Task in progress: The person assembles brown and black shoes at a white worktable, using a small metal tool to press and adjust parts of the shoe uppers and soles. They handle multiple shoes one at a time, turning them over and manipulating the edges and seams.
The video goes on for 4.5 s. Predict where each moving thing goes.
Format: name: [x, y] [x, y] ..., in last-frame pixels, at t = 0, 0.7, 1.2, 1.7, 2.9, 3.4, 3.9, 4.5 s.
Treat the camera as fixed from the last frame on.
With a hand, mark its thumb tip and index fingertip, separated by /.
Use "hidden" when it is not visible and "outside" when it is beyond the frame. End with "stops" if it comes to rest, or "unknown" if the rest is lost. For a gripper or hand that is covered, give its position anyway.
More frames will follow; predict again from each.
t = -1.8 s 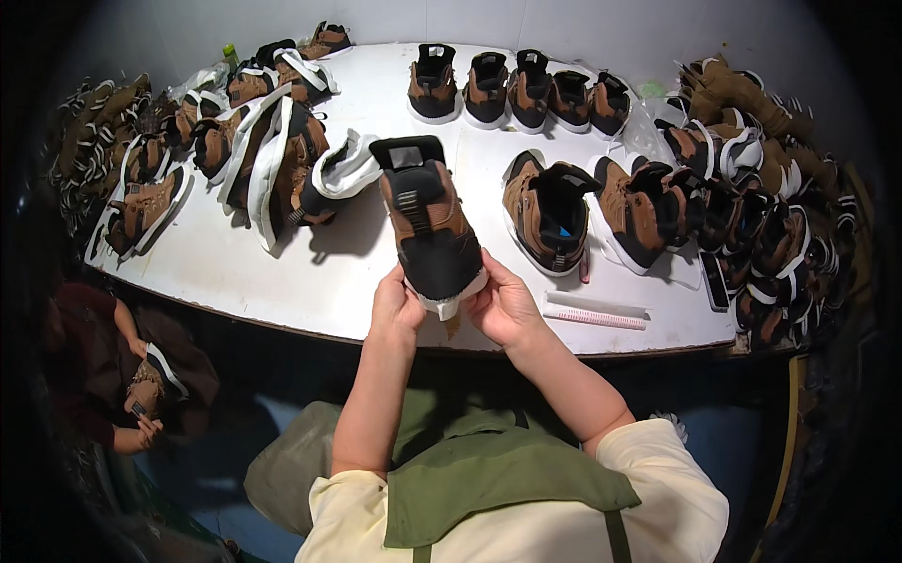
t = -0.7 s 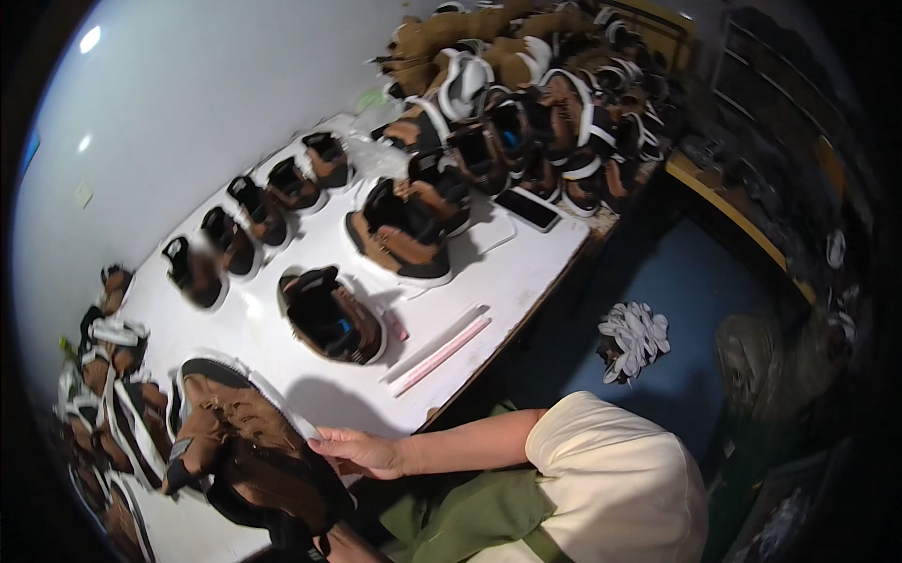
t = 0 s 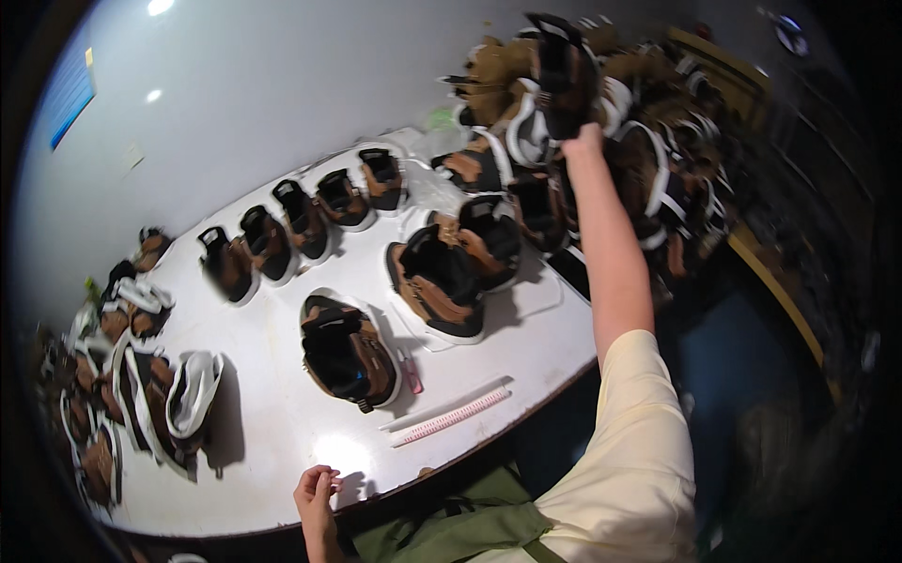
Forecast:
brown and black high-top shoe: [564, 77] [563, 121] hidden hidden hidden hidden hidden hidden
brown and black high-top shoe: [193, 401] [193, 401] [190, 403] [261, 427] [313, 451] [338, 470] [357, 469] [352, 463]
left hand: [323, 471]/[327, 468] [268, 489]/[261, 483] [204, 443]/[186, 430] [271, 506]/[271, 485] [270, 477]/[261, 464] [290, 483]/[272, 473] [306, 480]/[293, 471] [312, 484]/[298, 468]
right hand: [591, 93]/[574, 82] [569, 123]/[578, 118] [293, 430]/[288, 426] [287, 451]/[271, 432] [328, 462]/[310, 445] [388, 455]/[382, 447] [446, 358]/[449, 347] [445, 342]/[448, 337]

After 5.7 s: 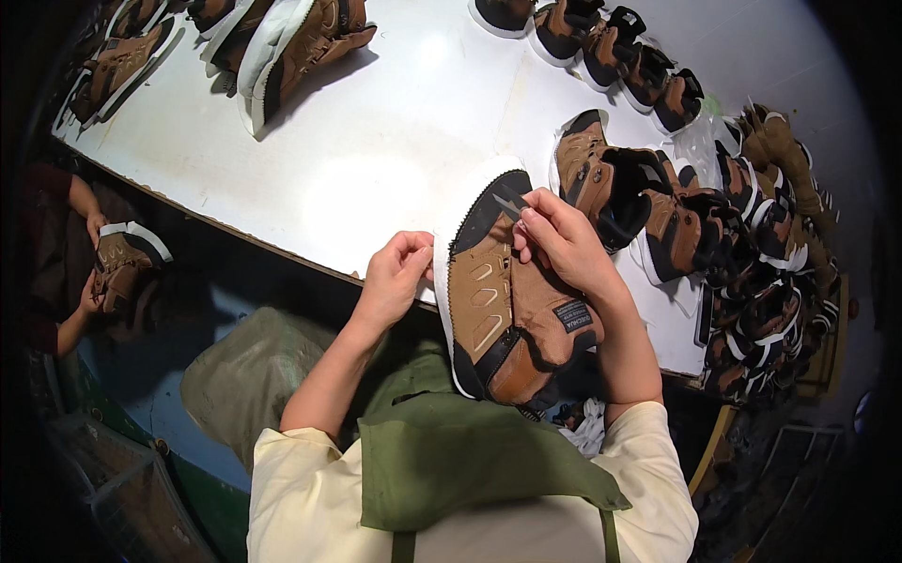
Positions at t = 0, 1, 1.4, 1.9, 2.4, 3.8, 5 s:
brown and black high-top shoe: [507, 293] [504, 301] [503, 301] [500, 299] [500, 297] [502, 298] [486, 286]
pink-handled metal thread snips: [513, 213] [518, 214] [526, 225] [483, 255] [474, 257] [470, 256] [640, 252]
left hand: [429, 246]/[433, 250] [446, 272]/[455, 264] [451, 257]/[448, 251] [447, 257]/[444, 254] [447, 258]/[443, 254] [443, 252]/[439, 250] [441, 204]/[442, 210]
right hand: [525, 210]/[519, 222] [517, 217]/[508, 217] [503, 232]/[508, 198] [487, 271]/[495, 242] [490, 260]/[494, 255] [486, 259]/[494, 256] [620, 265]/[628, 247]

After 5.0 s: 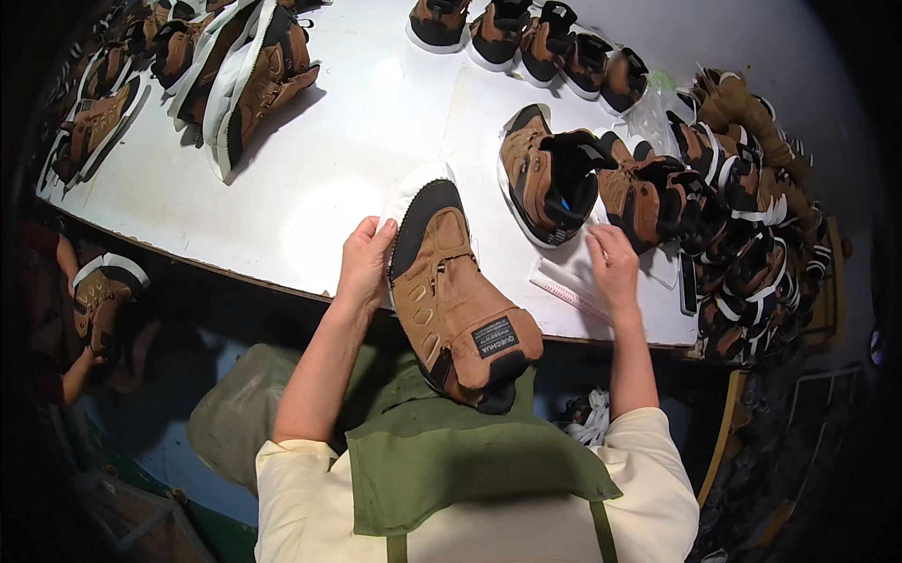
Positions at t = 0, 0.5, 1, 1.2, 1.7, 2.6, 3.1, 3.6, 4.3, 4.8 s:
brown and black high-top shoe: [448, 289] [429, 286] [427, 286] [424, 288] [413, 281] [396, 210] [365, 218] [324, 222] [378, 215] [450, 180]
pink-handled metal thread snips: [595, 228] [609, 257] stops
left hand: [393, 219]/[396, 225] [370, 207]/[375, 224] [362, 197]/[365, 218] [366, 197]/[367, 218] [362, 187]/[368, 200] [349, 177]/[352, 178] [315, 206]/[312, 204] [323, 214]/[319, 210] [270, 246]/[271, 243] [142, 344]/[149, 339]
right hand: [581, 247]/[586, 228] [462, 210]/[437, 214] [482, 203]/[452, 200] [481, 209]/[454, 206] [467, 214]/[449, 206] [527, 165]/[498, 157] [536, 162]/[502, 145] [499, 158]/[467, 143] [502, 142]/[473, 138] [508, 138]/[499, 138]

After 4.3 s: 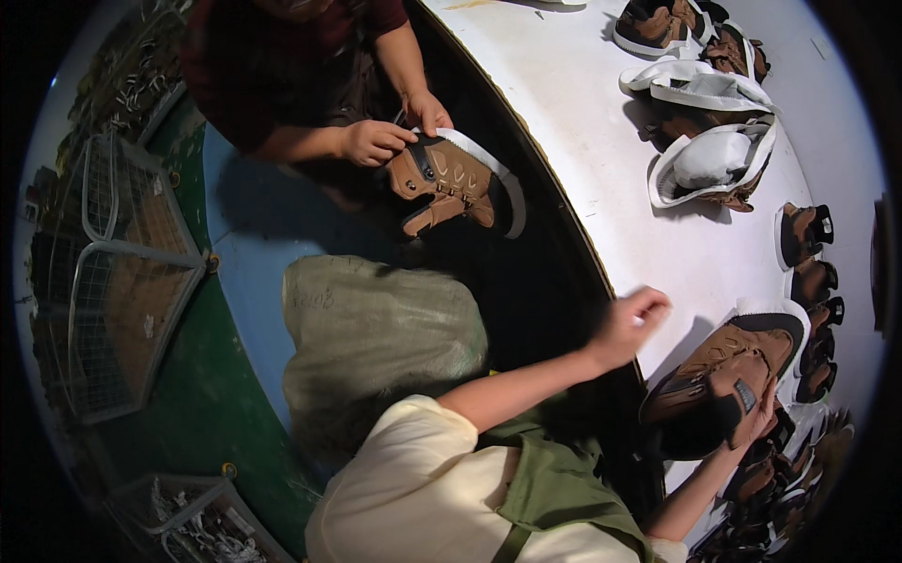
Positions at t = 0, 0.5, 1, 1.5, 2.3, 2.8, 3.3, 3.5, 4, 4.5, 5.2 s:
brown and black high-top shoe: [726, 380] [716, 357] [723, 370] stops
brown and black high-top shoe: [451, 183] [451, 183] [458, 186] [480, 291] [558, 348] [560, 355] [537, 349] [533, 348] [525, 348] [523, 343] [494, 158]
left hand: [656, 308]/[657, 305] [394, 180]/[398, 181] [421, 180]/[423, 174] [435, 314]/[429, 274] [479, 353]/[481, 317] [484, 357]/[486, 317] [498, 363]/[497, 330] [501, 365]/[499, 332] [493, 360]/[492, 330] [485, 349]/[487, 320] [367, 180]/[343, 164]
right hand: [770, 388]/[763, 367] [751, 359]/[745, 350] [789, 411]/[790, 399] [566, 303]/[575, 256] [567, 321]/[558, 270] [576, 329]/[565, 274] [558, 326]/[558, 277] [553, 330]/[559, 280] [545, 327]/[560, 283] [551, 320]/[559, 282] [631, 438]/[652, 413]

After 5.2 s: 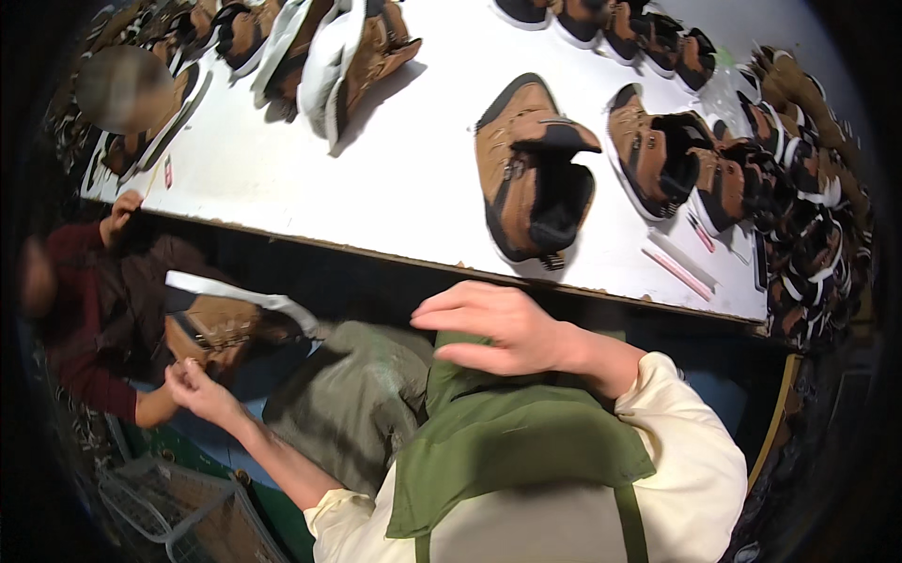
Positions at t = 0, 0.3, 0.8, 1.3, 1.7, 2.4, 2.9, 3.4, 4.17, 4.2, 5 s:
brown and black high-top shoe: [533, 172] [533, 172] [555, 185] [590, 197] [583, 188] [585, 216] [574, 218] [586, 226] [586, 229] [586, 228] [597, 227]
pink-handled metal thread snips: [700, 232] [700, 232] [700, 232] [700, 232] [700, 232] [700, 232] [700, 232] hidden hidden hidden [681, 197]
left hand: [187, 360]/[175, 363] [363, 284]/[350, 263] [494, 228]/[478, 209] [546, 224]/[547, 212] [533, 222]/[527, 212] [569, 230]/[568, 214] [555, 228]/[556, 225] [553, 218]/[558, 218] [573, 214]/[569, 211] [572, 214]/[570, 210] [590, 211]/[596, 199]
right hand: [445, 349]/[426, 318] [574, 217]/[580, 194] [592, 204]/[580, 198] [634, 248]/[615, 234] [615, 266]/[614, 242] [574, 299]/[593, 292] [569, 304]/[589, 291] [689, 230]/[694, 220] [696, 222]/[697, 222] [698, 222]/[698, 220] [687, 210]/[674, 180]

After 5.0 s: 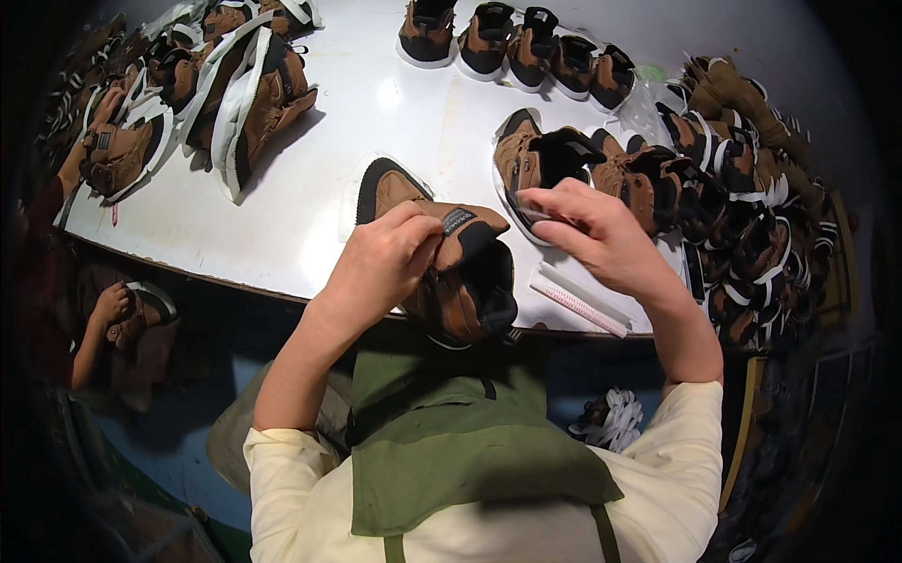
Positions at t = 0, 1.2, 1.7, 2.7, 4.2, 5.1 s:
brown and black high-top shoe: [440, 256] [445, 257] [447, 260] [433, 270] [420, 276] [409, 280]
pink-handled metal thread snips: [536, 214] [452, 219] [450, 220] [466, 191] [435, 166] [474, 285]
left hand: [433, 241]/[436, 228] [434, 228]/[430, 222] [436, 235]/[434, 224] [406, 211]/[402, 197] [358, 190]/[380, 188] [324, 215]/[343, 228]
right hand: [541, 227]/[526, 196] [467, 230]/[486, 223] [471, 228]/[472, 221] [443, 207]/[430, 192] [417, 166]/[404, 187] [452, 286]/[463, 273]

